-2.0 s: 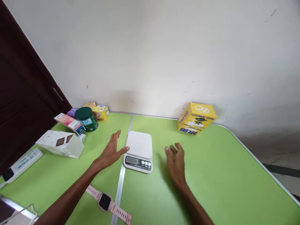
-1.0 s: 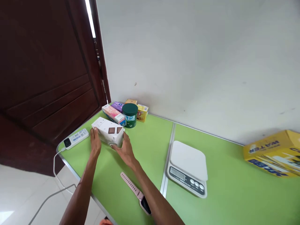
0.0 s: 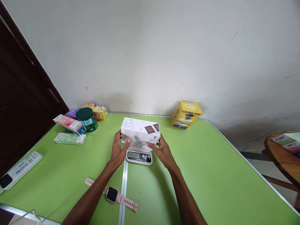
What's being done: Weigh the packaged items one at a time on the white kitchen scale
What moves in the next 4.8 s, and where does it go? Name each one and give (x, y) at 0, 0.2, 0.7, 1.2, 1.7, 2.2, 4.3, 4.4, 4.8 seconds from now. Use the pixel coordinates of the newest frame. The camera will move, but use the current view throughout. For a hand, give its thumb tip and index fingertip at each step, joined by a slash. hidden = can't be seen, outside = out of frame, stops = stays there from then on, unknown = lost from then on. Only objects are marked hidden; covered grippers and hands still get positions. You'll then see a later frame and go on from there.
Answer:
white carton with brown squares: (140, 132) (141, 132) (139, 132) (139, 132) (148, 129) (210, 149) (201, 119) stops
left hand: (130, 138)/(124, 130) (121, 134)/(122, 128) (112, 129)/(119, 128) (114, 131)/(117, 125) (140, 134)/(133, 119) (192, 153)/(189, 136) (133, 127)/(128, 121) (127, 133)/(123, 127) (126, 141)/(125, 135)
right hand: (147, 141)/(150, 131) (151, 142)/(153, 130) (168, 140)/(161, 135) (160, 141)/(165, 133) (156, 138)/(164, 128) (213, 156)/(229, 154) (161, 138)/(158, 133) unknown

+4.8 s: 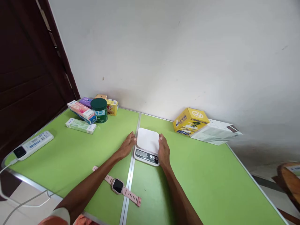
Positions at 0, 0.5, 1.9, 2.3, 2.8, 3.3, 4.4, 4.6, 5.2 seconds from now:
light green toothpaste box: (81, 126) (81, 126) (152, 137) (150, 137) (150, 137) (150, 136) (198, 138) stops
left hand: (138, 138)/(135, 132) (80, 122)/(64, 119) (138, 136)/(134, 129) (127, 131)/(127, 129) (129, 132)/(128, 129) (139, 136)/(134, 124) (187, 139)/(188, 131) (189, 140)/(191, 129) (108, 122)/(102, 115)
right hand: (162, 137)/(159, 134) (127, 136)/(128, 130) (163, 146)/(166, 136) (183, 146)/(174, 141) (179, 145)/(171, 141) (168, 145)/(168, 138) (195, 147)/(205, 144) (190, 144)/(201, 142) unknown

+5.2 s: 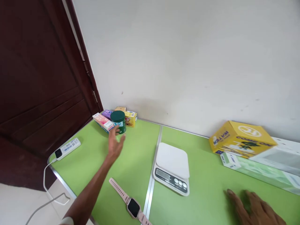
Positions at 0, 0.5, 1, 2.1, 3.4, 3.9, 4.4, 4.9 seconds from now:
pink toothpaste box: (104, 121) (104, 121) (106, 127) (156, 142) (170, 153) (185, 154) (274, 165) (272, 168)
blue toothpaste box: (108, 128) (108, 128) (113, 137) (121, 142) stops
left hand: (124, 134)/(119, 126) (97, 111)/(97, 115) (100, 115)/(101, 120) (139, 138)/(136, 130) unknown

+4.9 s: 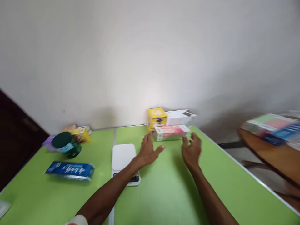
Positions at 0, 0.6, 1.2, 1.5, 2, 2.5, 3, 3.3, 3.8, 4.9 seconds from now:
blue toothpaste box: (70, 170) (70, 170) (81, 164) (111, 152) (119, 153) (119, 153) (119, 153) (120, 152) (170, 128) (170, 128)
left hand: (163, 147)/(151, 132) (50, 168)/(41, 166) (53, 165)/(58, 159) (89, 152)/(88, 146) (96, 155)/(94, 148) (90, 158)/(95, 151) (96, 157)/(97, 149) (100, 155)/(98, 147) (157, 135)/(147, 125) (64, 170)/(52, 163)
right hand: (182, 135)/(188, 131) (83, 180)/(91, 158) (89, 170)/(93, 154) (123, 158)/(126, 145) (133, 158)/(136, 142) (149, 149)/(142, 147) (146, 156)/(144, 150) (140, 158)/(142, 148) (193, 126)/(190, 123) (105, 185)/(106, 167)

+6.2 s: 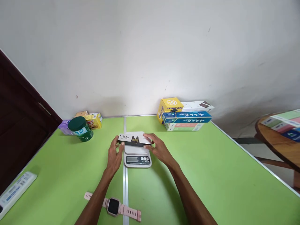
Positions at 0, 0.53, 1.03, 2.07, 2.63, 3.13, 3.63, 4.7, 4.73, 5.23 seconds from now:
silver and black R&O box: (135, 139) (135, 140) (135, 140) (186, 111) stops
dark green round jar: (81, 129) (81, 129) (81, 129) (81, 129) (81, 129) (81, 129) (84, 133) (135, 134) stops
left hand: (123, 142)/(118, 135) (107, 140)/(110, 139) (112, 141)/(111, 137) (183, 117)/(171, 106) (164, 133)/(151, 118) (69, 134)/(64, 133) (85, 134)/(83, 131) (120, 140)/(116, 132) (117, 139)/(114, 133) (114, 140)/(112, 137)
right hand: (145, 145)/(142, 135) (158, 138)/(157, 137) (153, 141)/(154, 135) (198, 112)/(201, 105) (193, 128)/(199, 118) (94, 140)/(98, 128) (86, 141)/(92, 129) (148, 145)/(153, 134) (153, 144)/(156, 135) (161, 143)/(160, 140)

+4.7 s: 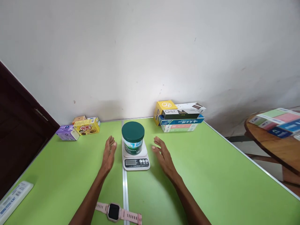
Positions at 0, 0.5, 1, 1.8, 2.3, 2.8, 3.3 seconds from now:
dark green round jar: (133, 137) (133, 137) (133, 137) (201, 138) (214, 134) (213, 131) (182, 140)
left hand: (116, 143)/(113, 137) (112, 144)/(111, 141) (129, 148)/(114, 130) (207, 155)/(189, 127) (217, 146)/(204, 124) (214, 152)/(200, 129) (86, 136)/(74, 133)
right hand: (150, 147)/(153, 137) (158, 145)/(157, 142) (138, 148)/(151, 131) (191, 147)/(203, 137) (202, 140)/(215, 134) unknown

